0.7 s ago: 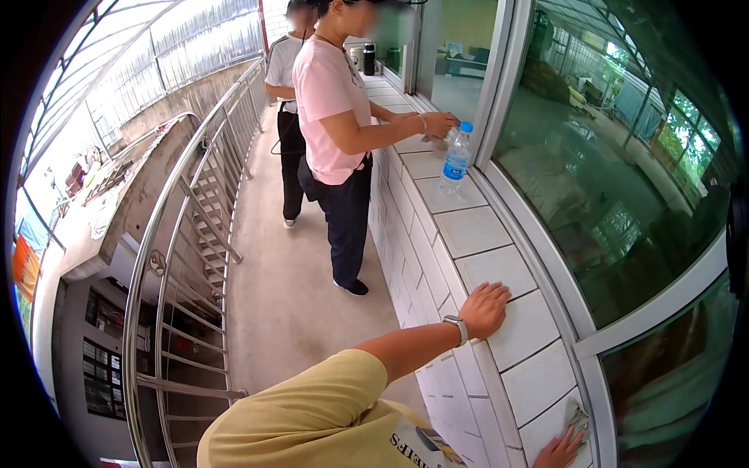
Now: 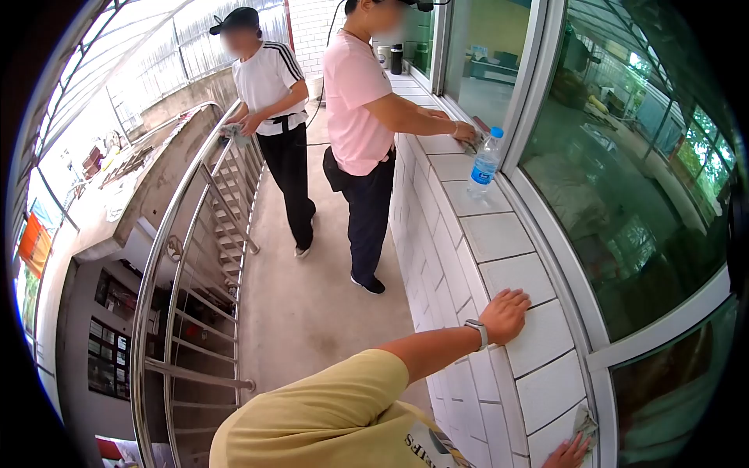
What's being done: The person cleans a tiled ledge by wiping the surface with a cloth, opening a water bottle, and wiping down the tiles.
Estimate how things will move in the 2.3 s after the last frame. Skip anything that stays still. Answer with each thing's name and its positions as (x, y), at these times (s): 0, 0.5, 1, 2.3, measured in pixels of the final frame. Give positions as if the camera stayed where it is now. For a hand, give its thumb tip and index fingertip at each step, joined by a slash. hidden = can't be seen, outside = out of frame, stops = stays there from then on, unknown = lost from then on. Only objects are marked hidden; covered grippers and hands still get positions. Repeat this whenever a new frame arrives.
gray-green cleaning cloth: (584, 426) (584, 423) (585, 424) (568, 429)
right hand: (565, 443)/(582, 434) (566, 442)/(581, 435) (565, 443)/(581, 435) (550, 447)/(566, 433)

